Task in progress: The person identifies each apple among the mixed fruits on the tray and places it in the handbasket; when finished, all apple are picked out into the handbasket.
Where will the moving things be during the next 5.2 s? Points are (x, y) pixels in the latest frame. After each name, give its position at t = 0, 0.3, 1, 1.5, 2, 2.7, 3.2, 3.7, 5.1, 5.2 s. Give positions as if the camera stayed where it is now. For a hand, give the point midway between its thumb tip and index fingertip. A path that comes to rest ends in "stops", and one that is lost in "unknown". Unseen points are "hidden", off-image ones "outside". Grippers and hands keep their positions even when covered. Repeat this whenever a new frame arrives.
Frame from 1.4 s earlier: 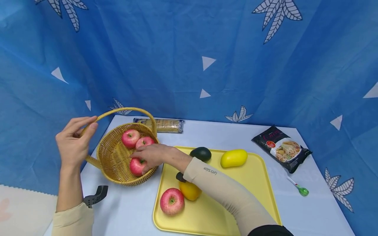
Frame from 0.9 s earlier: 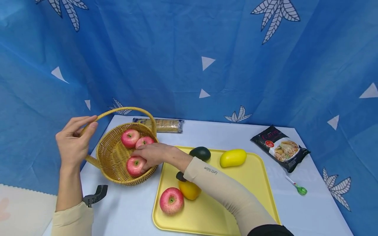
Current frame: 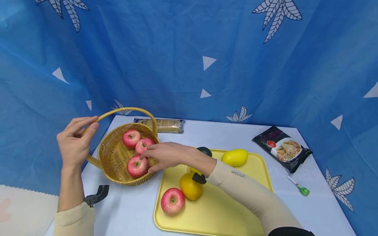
red-yellow apple: (172, 201) (172, 201) (172, 201) (172, 202) (172, 204) (172, 204) (171, 204) (167, 200) (151, 178) (148, 177)
right hand: (143, 169) (153, 178) (165, 193) (166, 207) (166, 211) (168, 213) (166, 212) (163, 205) (143, 182) (141, 181)

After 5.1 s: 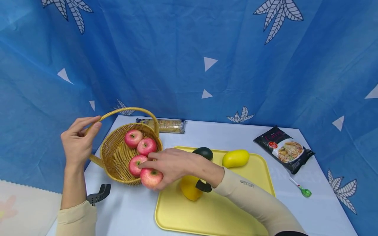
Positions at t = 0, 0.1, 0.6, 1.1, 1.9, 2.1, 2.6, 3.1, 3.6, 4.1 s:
red-yellow apple: (152, 177) (149, 176) (138, 175) (125, 173) (119, 169) (117, 169) (122, 169) (125, 170) (132, 168) (131, 167)
right hand: (144, 181) (142, 180) (130, 180) (117, 179) (111, 173) (110, 173) (116, 174) (119, 172) (126, 171) (128, 169)

